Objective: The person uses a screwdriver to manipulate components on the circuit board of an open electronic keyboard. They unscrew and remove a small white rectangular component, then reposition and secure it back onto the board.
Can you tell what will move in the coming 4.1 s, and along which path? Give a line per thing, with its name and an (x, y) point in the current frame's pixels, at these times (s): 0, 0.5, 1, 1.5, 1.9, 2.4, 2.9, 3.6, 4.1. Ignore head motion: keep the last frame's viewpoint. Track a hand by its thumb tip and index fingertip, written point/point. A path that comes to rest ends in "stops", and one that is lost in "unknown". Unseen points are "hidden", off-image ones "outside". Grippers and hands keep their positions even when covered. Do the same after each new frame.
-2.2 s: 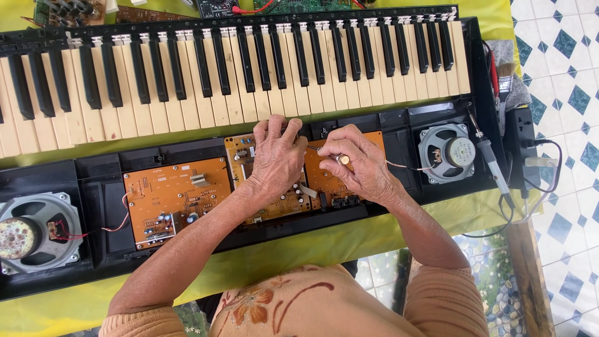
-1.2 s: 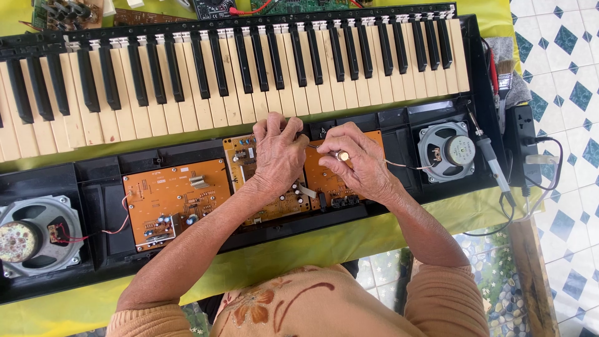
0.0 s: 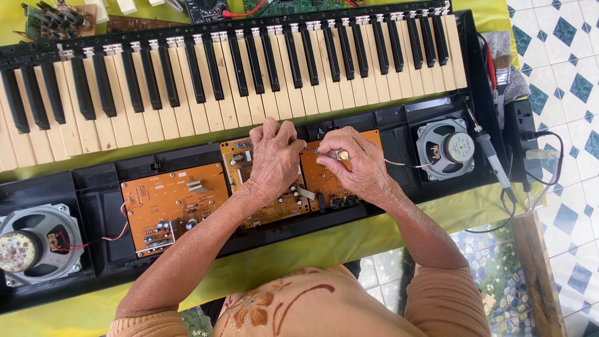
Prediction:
screwdriver with clear handle and brass cap: (335, 154) (332, 155) (333, 155) (343, 157) (389, 146) (396, 141) (345, 168) (271, 181) (284, 173)
left hand: (295, 149)/(299, 151) (296, 149)/(296, 153) (300, 147)/(296, 149) (297, 144)/(296, 148) (298, 140)/(298, 149) (316, 123)/(319, 132) (290, 156)/(287, 165) (272, 156)/(273, 158) (275, 157)/(274, 160)
right hand: (317, 156)/(321, 148) (313, 156)/(316, 151) (314, 154)/(317, 150) (334, 156)/(339, 154) (381, 147)/(394, 149) (395, 137)/(404, 140) (340, 169)/(343, 163) (275, 177)/(280, 172) (281, 177)/(286, 167)

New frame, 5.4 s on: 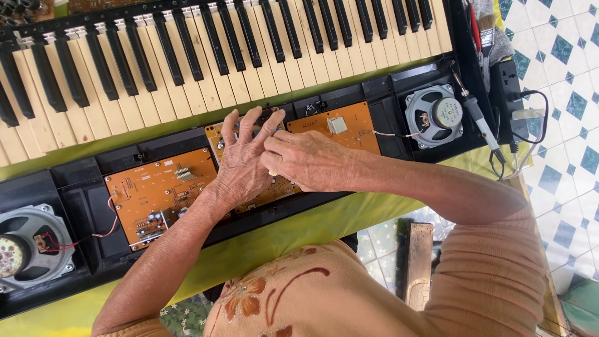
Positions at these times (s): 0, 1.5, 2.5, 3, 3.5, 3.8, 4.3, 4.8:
screwdriver with clear handle and brass cap: (272, 172) (337, 187) (316, 196) (329, 187) (372, 198) (427, 117) (390, 98) (334, 104)
left hand: (273, 157)/(277, 141) (284, 158)/(288, 143) (284, 157)/(288, 142) (284, 159)/(288, 141) (285, 158)/(289, 141) (288, 156)/(288, 141) (287, 156)/(291, 140) (283, 157)/(292, 138)
right hand: (282, 169)/(275, 162) (323, 195)/(322, 190) (309, 201)/(310, 197) (317, 195)/(318, 191) (360, 214)/(366, 201) (417, 118)/(423, 115) (380, 97)/(383, 91) (321, 110)/(322, 100)

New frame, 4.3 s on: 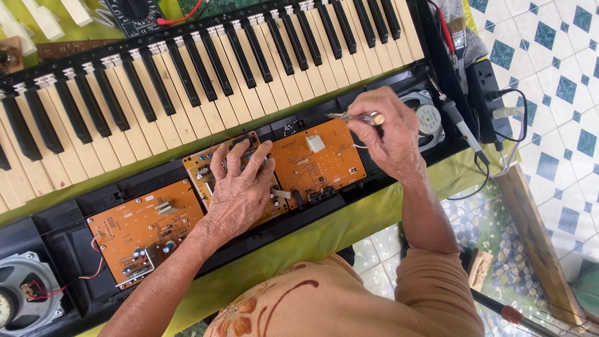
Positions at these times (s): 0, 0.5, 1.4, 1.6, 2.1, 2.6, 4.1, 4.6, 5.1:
screwdriver with clear handle and brass cap: (358, 118) (304, 129) (309, 129) (316, 136) (308, 177) (351, 177) (332, 188) (327, 162) (302, 127)
left hand: (267, 180)/(270, 163) (263, 181)/(270, 162) (262, 181)/(270, 163) (260, 177)/(269, 162) (278, 176)/(271, 150) (275, 178)/(274, 174) (276, 220)/(278, 218) (266, 245)/(268, 239) (257, 241)/(259, 236)
right hand: (348, 117)/(351, 111) (291, 136)/(291, 126) (294, 136)/(292, 127) (297, 143)/(296, 135) (298, 190)/(294, 177) (323, 185)/(317, 175) (298, 200)/(299, 199) (291, 179)/(293, 174) (276, 147)/(272, 138)

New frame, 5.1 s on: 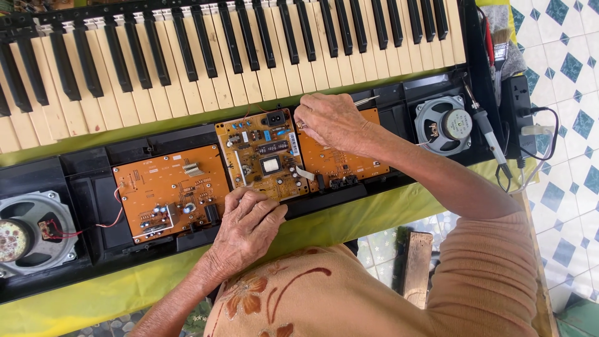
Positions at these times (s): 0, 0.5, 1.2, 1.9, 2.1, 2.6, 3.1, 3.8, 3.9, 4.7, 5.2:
right hand: (305, 130)/(304, 120) (300, 131)/(298, 117) (303, 124)/(303, 120) (300, 128)/(301, 120) (302, 127)/(302, 118) (314, 116)/(309, 124) (309, 126)/(306, 119) (302, 115)/(309, 123) (303, 116)/(310, 124) (307, 128)/(305, 118) (306, 130)/(302, 122)

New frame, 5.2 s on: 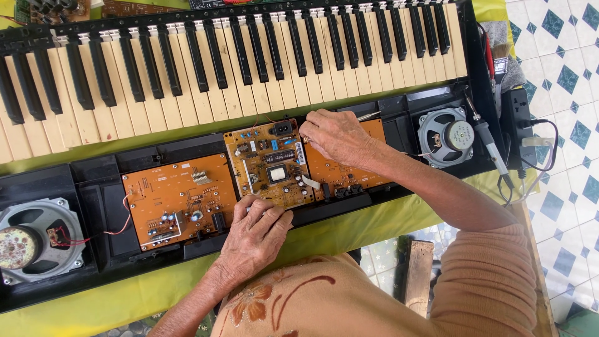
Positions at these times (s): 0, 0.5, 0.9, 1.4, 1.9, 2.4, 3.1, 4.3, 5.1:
screwdriver with clear handle and brass cap: (341, 126) (341, 127) (339, 128) (349, 122) (348, 141) (337, 144) (328, 141) (321, 136) (304, 129)
left hand: (287, 217)/(289, 212) (285, 217)/(290, 212) (285, 217)/(290, 212) (288, 219)/(291, 213) (300, 162)/(302, 149) (305, 156)/(302, 136) (306, 155)/(302, 137) (304, 157)/(302, 137) (302, 159)/(303, 136)
right hand: (311, 139)/(308, 132) (308, 135)/(312, 133) (303, 136)/(307, 126) (314, 128)/(314, 123) (327, 147)/(325, 136) (324, 148)/(320, 141) (314, 143)/(320, 131) (320, 134)/(322, 133) (309, 135)/(307, 131)

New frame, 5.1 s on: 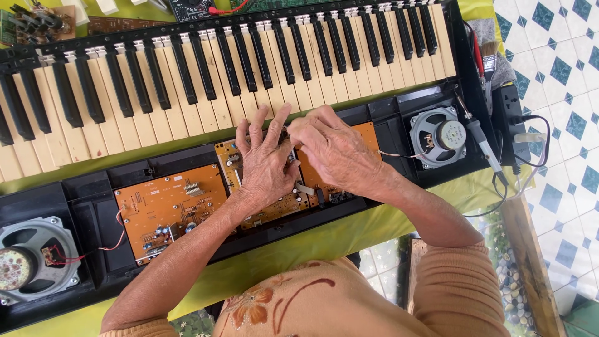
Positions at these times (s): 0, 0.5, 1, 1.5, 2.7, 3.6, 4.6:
screwdriver with clear handle and brass cap: (294, 137) (288, 152) (286, 143) (285, 142) (285, 143) (360, 118) (347, 122)
right hand: (300, 142)/(297, 139) (293, 148)/(289, 145) (288, 142)/(285, 132) (291, 145)/(286, 138) (283, 146)/(279, 133) (351, 114)/(369, 105) (336, 121)/(344, 115)

